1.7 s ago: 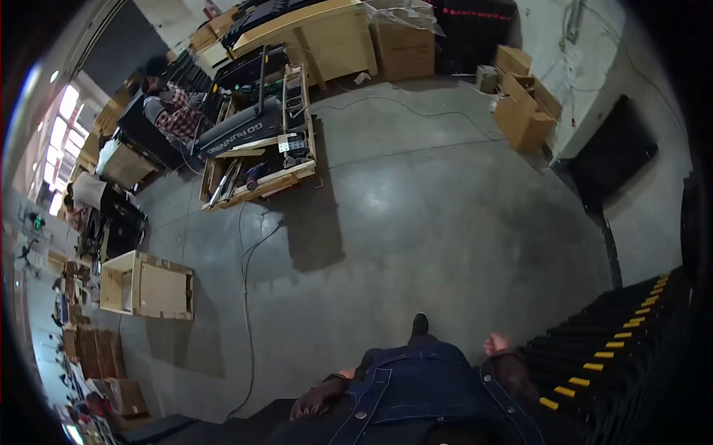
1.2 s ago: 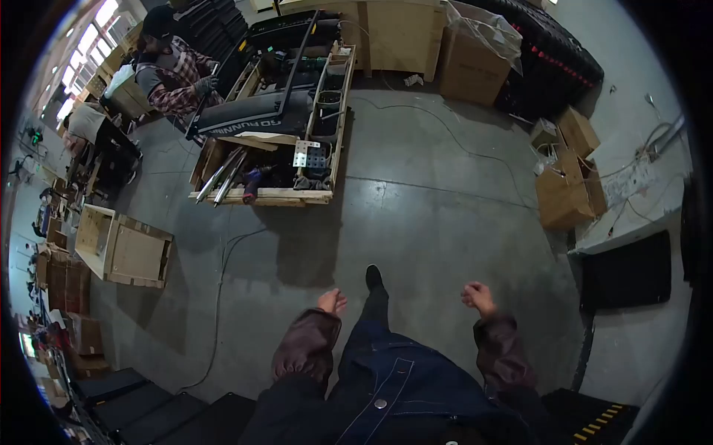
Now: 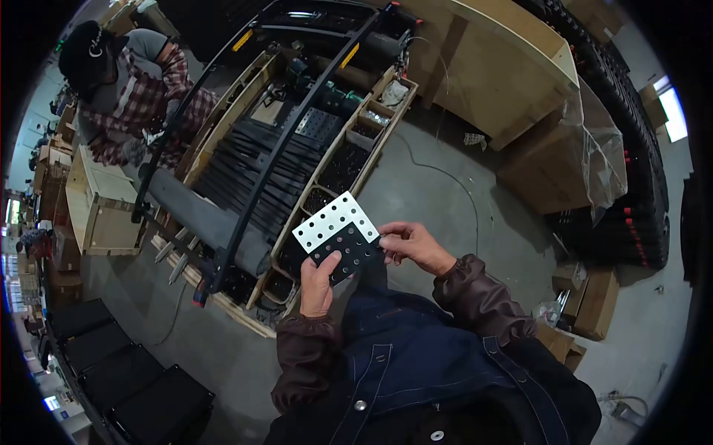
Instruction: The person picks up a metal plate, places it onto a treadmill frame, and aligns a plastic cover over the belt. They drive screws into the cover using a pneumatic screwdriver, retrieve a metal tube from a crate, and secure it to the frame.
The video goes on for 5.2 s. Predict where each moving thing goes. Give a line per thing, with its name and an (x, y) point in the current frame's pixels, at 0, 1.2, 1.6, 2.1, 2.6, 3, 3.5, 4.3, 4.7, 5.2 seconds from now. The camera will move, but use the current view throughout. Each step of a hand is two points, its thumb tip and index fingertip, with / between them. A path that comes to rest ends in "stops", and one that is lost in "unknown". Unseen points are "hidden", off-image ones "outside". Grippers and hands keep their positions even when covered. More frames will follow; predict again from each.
perforated white and black plate: (336, 236) (303, 65) (311, 65) (314, 67) (323, 69) (320, 67) (314, 136) (262, 223) (246, 260) (277, 316)
left hand: (333, 251)/(338, 239) (322, 64)/(312, 67) (331, 64)/(320, 66) (334, 68)/(316, 73) (344, 71)/(328, 76) (343, 68)/(335, 69) (324, 135)/(324, 137) (290, 215)/(286, 215) (272, 249)/(268, 248) (296, 305)/(295, 304)
right hand: (386, 236)/(378, 233) (341, 57)/(335, 52) (347, 58)/(343, 51) (348, 22)/(348, 24) (351, 28)/(351, 27) (335, 51)/(327, 48) (316, 113)/(312, 107) (258, 156)/(252, 150) (265, 238)/(256, 235) (215, 248)/(220, 244)

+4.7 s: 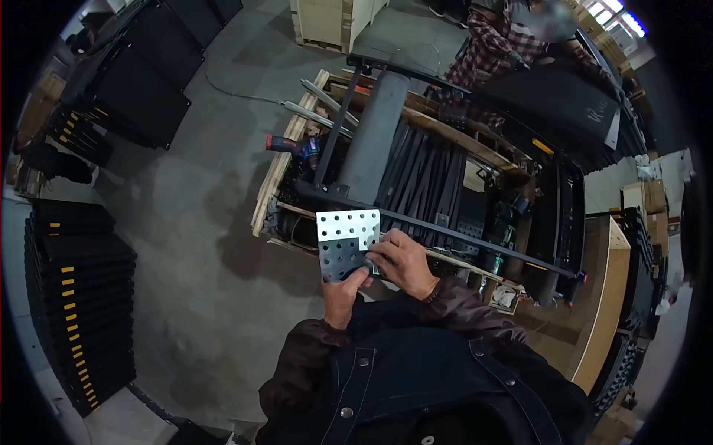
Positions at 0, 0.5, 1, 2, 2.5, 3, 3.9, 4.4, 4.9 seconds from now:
perforated white and black plate: (348, 244) (285, 263) (290, 244) (324, 248) (343, 250) hidden hidden hidden hidden
treadmill deck with black UREVO belt: (551, 111) (551, 111) (551, 111) (551, 111) (551, 111) (551, 111) (527, 185) (533, 191) (531, 192)
long black strip: hidden hidden hidden hidden (482, 294) (554, 267) (518, 213) hidden hidden
left hand: (364, 267)/(363, 261) (301, 279)/(301, 276) (301, 260)/(301, 259) (329, 378)/(325, 378) (370, 276)/(371, 278) (519, 169)/(509, 165) (496, 164)/(487, 171) (477, 197)/(473, 202) (483, 201)/(474, 210)
right hand: (373, 258)/(374, 249) (343, 182)/(348, 186) (342, 188)/(349, 173) (441, 224)/(432, 224) (484, 322)/(481, 324) (548, 316)/(546, 300) (520, 220)/(514, 213) (533, 247)/(533, 247) (569, 249)/(571, 243)

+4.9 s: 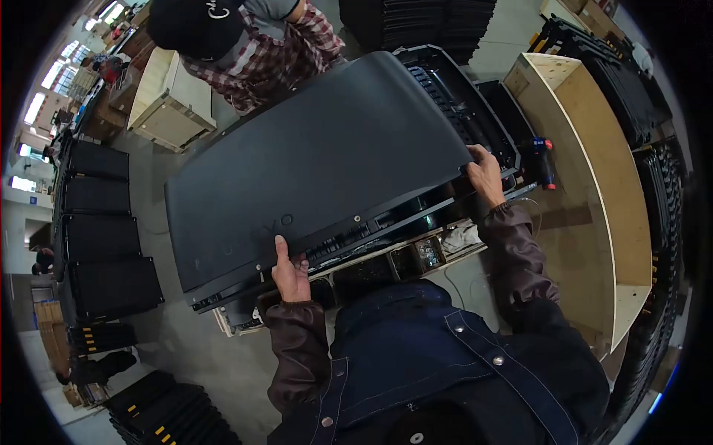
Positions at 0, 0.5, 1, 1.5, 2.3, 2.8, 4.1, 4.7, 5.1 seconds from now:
orange pneumatic screwdriver: hidden hidden hidden hidden hidden hidden (534, 305) (499, 301) (376, 303)
left hand: (276, 240)/(288, 244) (298, 258)/(303, 271) (228, 259)/(215, 244) (196, 291)/(198, 287) (195, 295)/(194, 289) (284, 350)/(289, 356) (272, 298)/(270, 302) (272, 310)/(274, 306) (324, 290)/(344, 293)
right hand: (464, 160)/(465, 148) (484, 169)/(475, 152) (478, 150)/(476, 142) (464, 155)/(470, 151) (486, 171)/(488, 159) (494, 261)/(489, 265) (556, 298)/(545, 293) (517, 284)/(500, 272) (369, 289)/(369, 268)

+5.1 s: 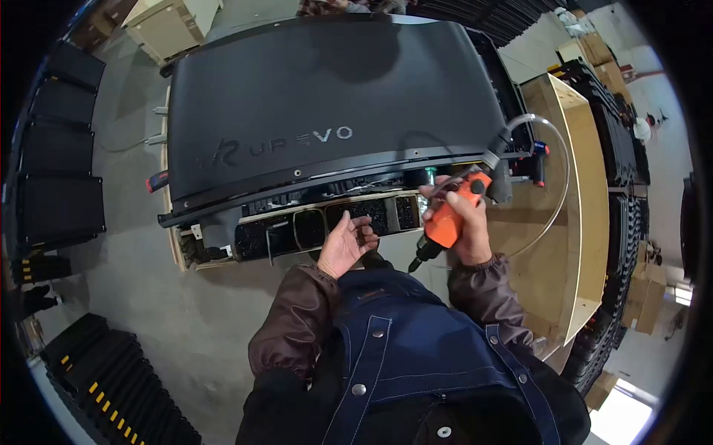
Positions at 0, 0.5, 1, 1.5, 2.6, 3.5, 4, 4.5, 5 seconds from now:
orange pneumatic screwdriver: (451, 217) (424, 203) (410, 205) (421, 203) (466, 217) (502, 173) (504, 123) (463, 104) (443, 105)
left hand: (342, 214)/(365, 221) (397, 216)/(414, 213) (378, 217)/(403, 216) (332, 223)/(370, 225) (259, 232)/(259, 240) (444, 206)/(440, 200) (409, 148)/(425, 156) (389, 159)/(392, 168) (372, 147)/(372, 152)
right hand: (456, 196)/(444, 181) (407, 201)/(411, 198) (394, 206)/(397, 201) (407, 187)/(399, 166) (471, 201)/(470, 177) (508, 152)/(501, 149) (476, 121)/(482, 99) (437, 137)/(426, 114) (427, 147)/(413, 131)

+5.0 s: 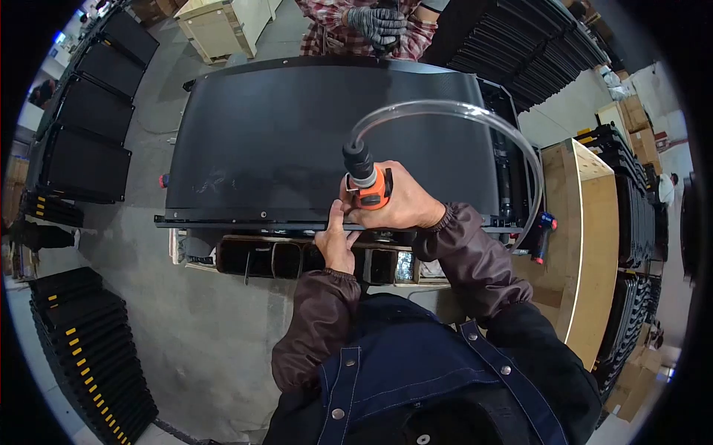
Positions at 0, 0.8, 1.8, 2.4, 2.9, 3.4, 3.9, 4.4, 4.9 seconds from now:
orange pneumatic screwdriver: (368, 185) (412, 212) (417, 219) (417, 219) (417, 219) (417, 219) (410, 219) (384, 205) (378, 193)
L-shaped metal socket wrench: (247, 264) (247, 264) (259, 250) (257, 312) (290, 311) (335, 275) (360, 300) (386, 269) (392, 260)
left hand: (337, 203)/(343, 207) (342, 209)/(343, 210) (252, 254)/(247, 246) (245, 288)/(253, 289) (286, 284)/(289, 277) (335, 281)/(333, 272) (365, 259)/(364, 267) (390, 248)/(390, 236) (384, 242)/(389, 231)
right hand: (356, 223)/(346, 204) (386, 228)/(396, 196) (287, 268)/(288, 267) (279, 263)/(282, 262) (305, 269)/(298, 271) (351, 272)/(342, 270) (387, 244)/(400, 178) (375, 226)/(378, 203) (379, 217)/(385, 197)

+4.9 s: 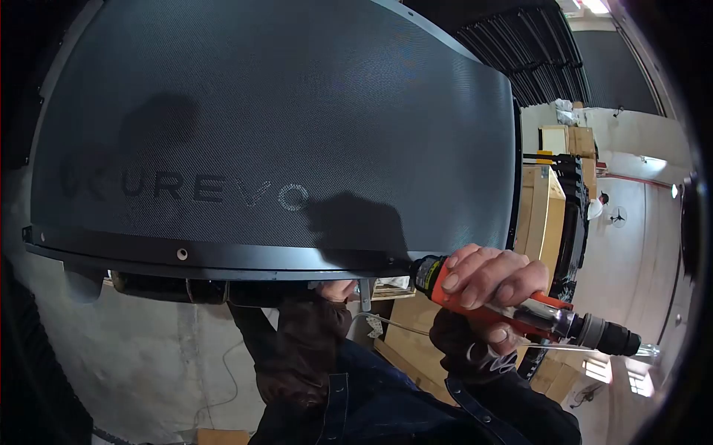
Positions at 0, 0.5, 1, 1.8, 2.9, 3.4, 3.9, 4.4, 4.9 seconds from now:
orange pneumatic screwdriver: (496, 298) (489, 314) (488, 334) (527, 292) (448, 368) (480, 358) (523, 326) (522, 318) (537, 312)
L-shaped metal socket wrench: (365, 293) (361, 288) (362, 289) (156, 282) stops
left hand: (355, 267)/(364, 253) (356, 264)/(362, 249) (349, 248)/(357, 244) (192, 278)/(185, 268) (264, 276)/(279, 278) (328, 327)/(338, 317) (435, 341)/(433, 326) (469, 328)/(467, 319) (482, 291)/(481, 289)
right hand: (488, 341)/(503, 304) (479, 352)/(492, 314) (457, 343)/(507, 274) (549, 283)/(553, 253) (460, 358)/(469, 337) (498, 348)/(502, 321) (540, 317)/(539, 301) (538, 310)/(534, 297) (547, 305)/(546, 293)

